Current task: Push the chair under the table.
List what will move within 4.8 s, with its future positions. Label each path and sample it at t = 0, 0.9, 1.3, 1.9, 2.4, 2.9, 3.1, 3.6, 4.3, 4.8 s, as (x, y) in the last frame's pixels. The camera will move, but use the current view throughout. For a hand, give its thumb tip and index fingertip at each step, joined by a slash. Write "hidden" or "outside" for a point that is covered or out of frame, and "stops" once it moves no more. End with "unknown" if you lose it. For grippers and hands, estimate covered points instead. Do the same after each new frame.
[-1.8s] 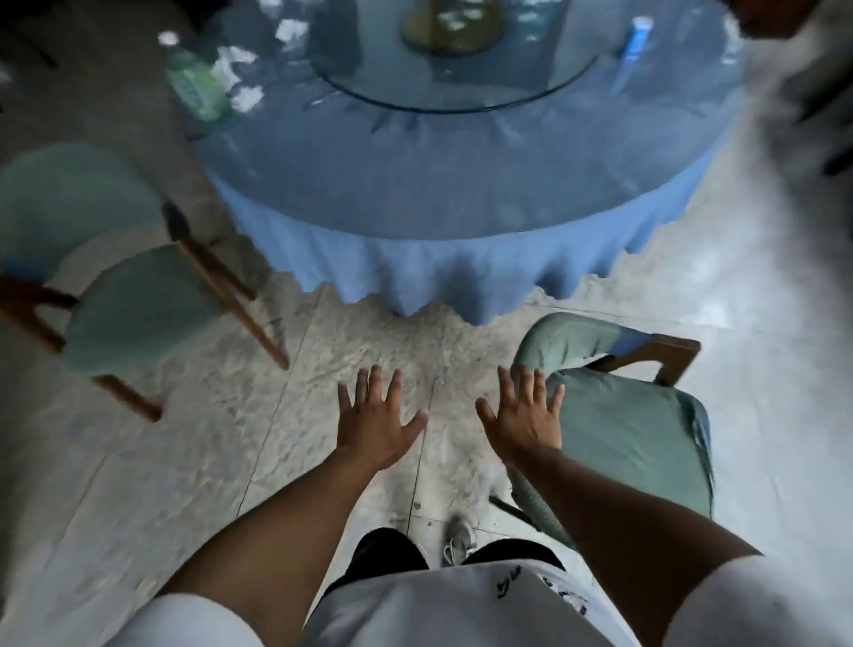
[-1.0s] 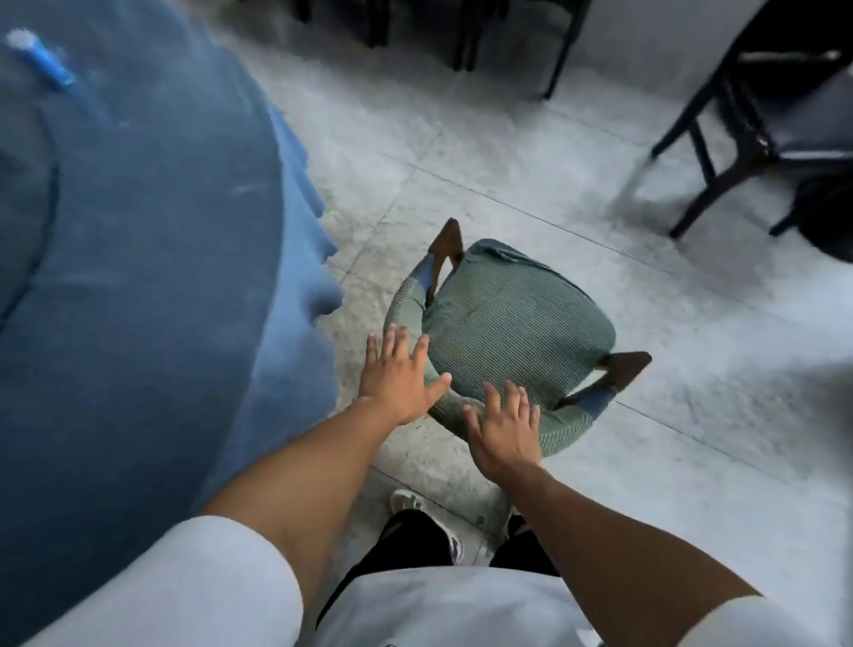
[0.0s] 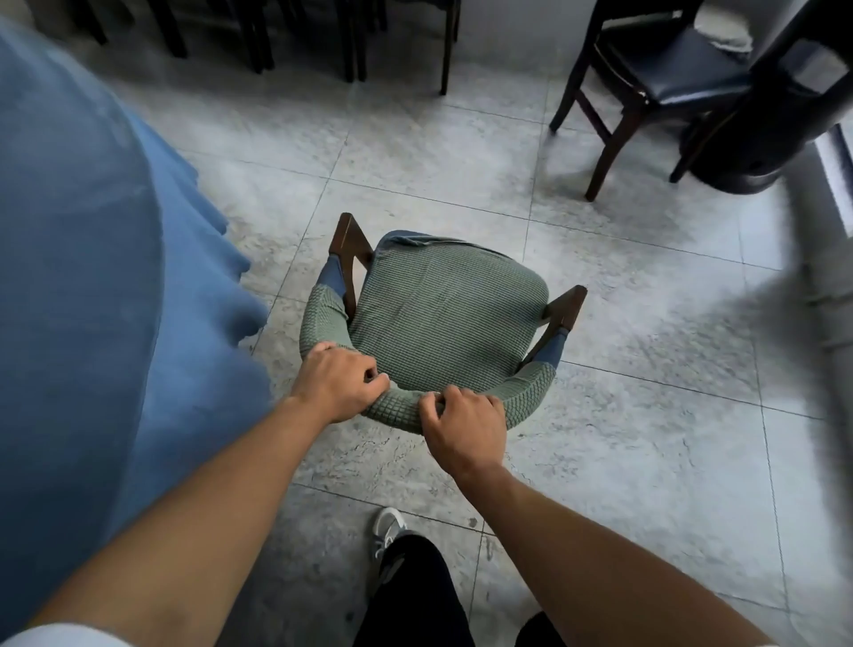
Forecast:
green upholstered wooden armchair: (443, 324) (514, 441) (518, 455) (422, 380) (345, 332) (292, 292) (280, 280) (250, 268) (210, 267) (205, 272)
left hand: (386, 373)/(367, 384) (548, 524)/(544, 557) (603, 513)/(578, 527) (503, 395)/(453, 396) (421, 317)/(372, 336) (333, 281)/(291, 303) (310, 270)/(270, 293) (241, 258)/(188, 274) (164, 268)/(104, 287) (147, 263)/(102, 305)
right hand: (430, 389)/(439, 413) (598, 470)/(598, 471) (609, 443)/(611, 444) (497, 349)/(479, 342) (418, 288)/(392, 286) (337, 249)/(309, 245) (313, 237)/(284, 238) (242, 224)/(201, 221) (158, 219)/(116, 221) (144, 229)/(109, 230)

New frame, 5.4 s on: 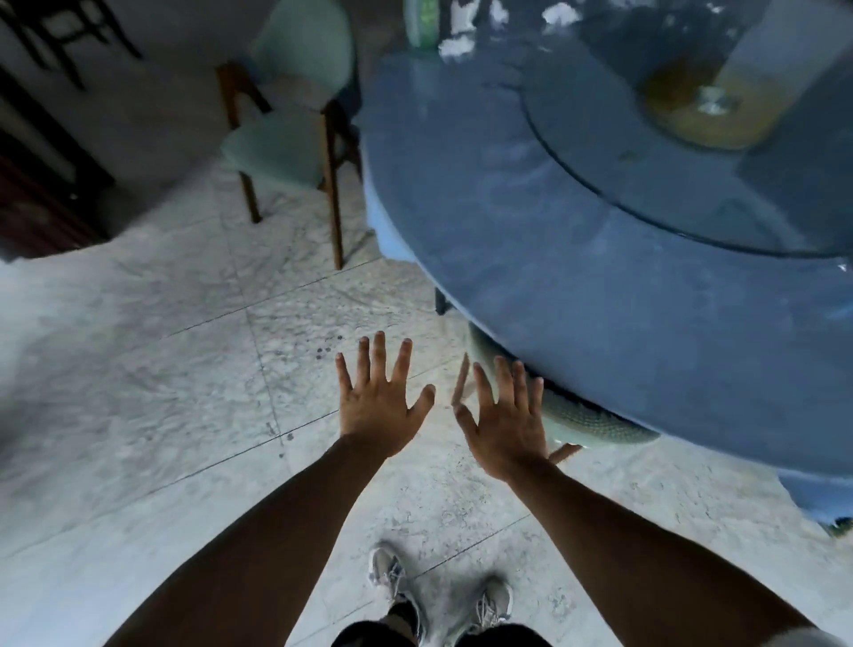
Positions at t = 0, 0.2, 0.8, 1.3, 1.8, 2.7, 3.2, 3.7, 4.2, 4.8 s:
left hand: (430, 384)/(402, 338) (340, 394)/(309, 351) (152, 354)/(121, 329) (76, 221)/(49, 218) (43, 130)/(24, 130) (72, 2)/outside outside outside outside outside
right hand: (460, 404)/(482, 365) (386, 388)/(413, 342) (220, 341)/(242, 296) (140, 211)/(161, 186) (94, 126)/(113, 109) outside outside outside outside outside/(329, 9)

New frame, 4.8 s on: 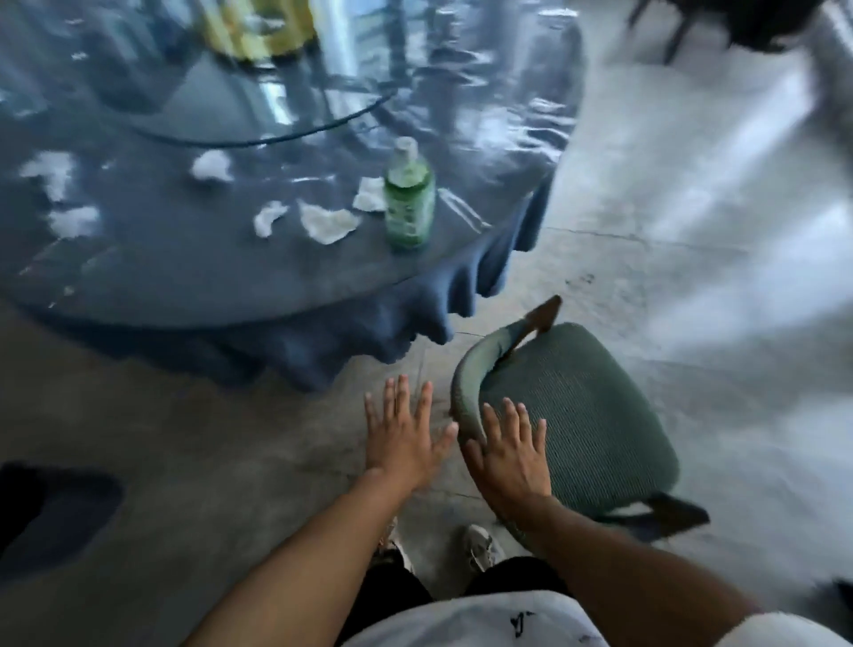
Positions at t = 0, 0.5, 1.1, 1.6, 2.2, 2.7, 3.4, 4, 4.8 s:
green upholstered wooden armchair: (573, 420) (561, 432) (551, 430) (549, 444) (567, 466) (591, 441) (614, 415) (624, 398) (557, 356)
left hand: (450, 420)/(424, 377) (482, 415)/(484, 369) (514, 441)/(512, 419) (521, 458)/(509, 445) (560, 524)/(544, 502) (616, 504)/(594, 483) (675, 484)/(641, 463) (721, 460)/(663, 445) (656, 375)/(614, 376)
right hand: (471, 438)/(488, 405) (499, 451)/(507, 470) (545, 468)/(527, 493) (550, 502)/(536, 513) (606, 573)/(600, 592) (671, 541)/(663, 555) (736, 502)/(730, 517) (771, 457)/(780, 475) (689, 353)/(686, 359)

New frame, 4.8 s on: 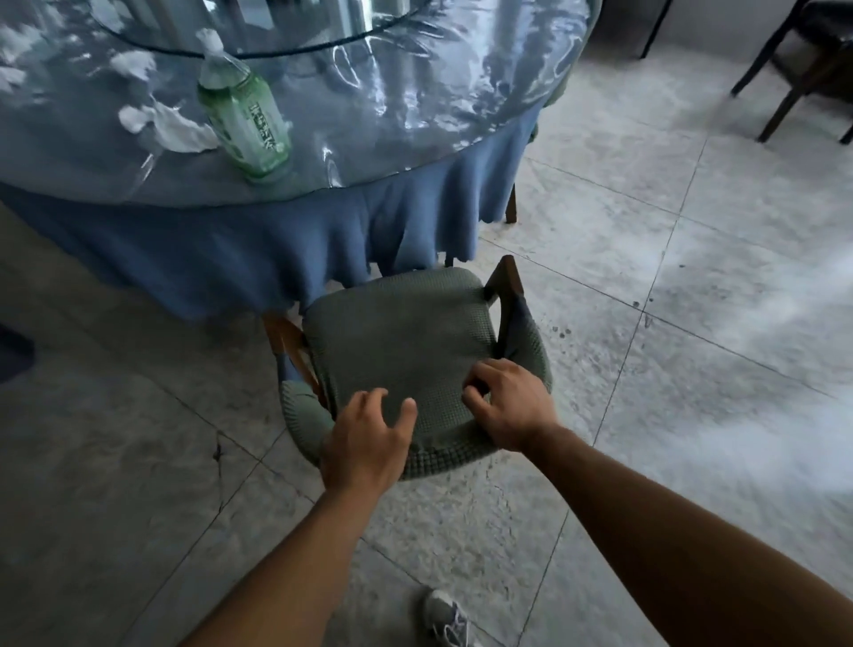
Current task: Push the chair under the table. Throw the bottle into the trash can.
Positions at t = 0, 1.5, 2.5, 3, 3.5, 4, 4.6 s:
green upholstered wooden armchair: (407, 367) (332, 266) (299, 264) (288, 264) (289, 265) (288, 268) (283, 277)
left hand: (408, 395)/(384, 386) (282, 215)/(251, 199) (235, 196)/(215, 180) (228, 205)/(208, 176) (222, 200)/(204, 177) (223, 202)/(206, 181) (212, 184)/(188, 176)
right hand: (465, 385)/(473, 397) (346, 207)/(344, 175) (299, 188)/(300, 173) (279, 185)/(284, 168) (282, 185)/(290, 169) (278, 185)/(291, 172) (272, 197)/(284, 178)

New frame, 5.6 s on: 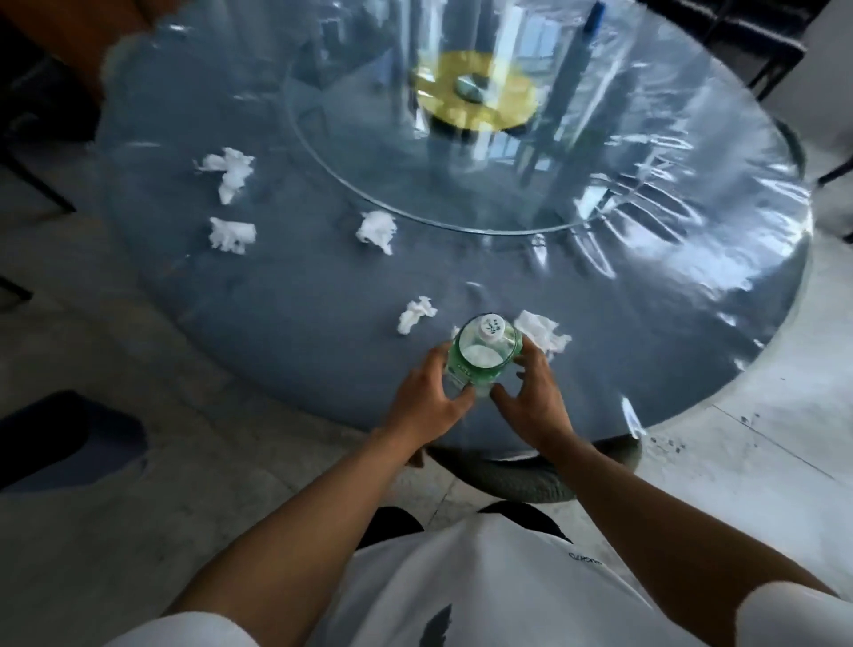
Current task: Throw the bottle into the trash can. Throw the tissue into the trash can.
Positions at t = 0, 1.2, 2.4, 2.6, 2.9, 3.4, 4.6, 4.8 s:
green-label plastic bottle: (482, 352) outside outside outside outside (51, 447) outside hidden
left hand: (475, 390)/(453, 344) outside outside outside outside (31, 456)/(41, 455) outside outside
right hand: (487, 387)/(512, 336) outside outside outside outside/(5, 419) (52, 452)/(81, 433) outside outside

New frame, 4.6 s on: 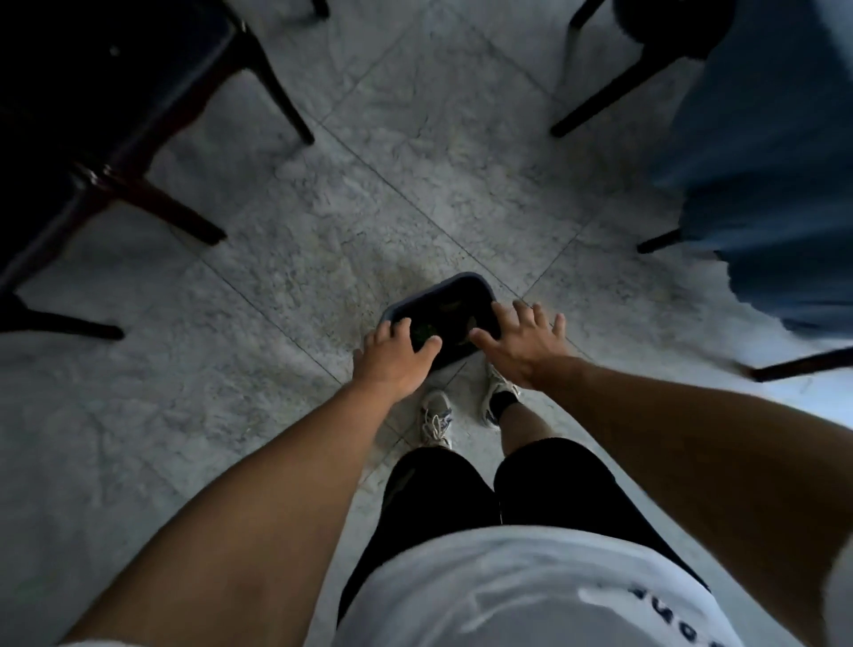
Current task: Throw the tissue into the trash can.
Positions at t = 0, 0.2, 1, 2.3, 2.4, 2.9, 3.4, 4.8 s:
left hand: (436, 335)/(405, 317) (476, 347)/(441, 312) outside outside outside outside outside outside
right hand: (473, 329)/(497, 300) (500, 363)/(530, 329) outside outside outside outside outside outside

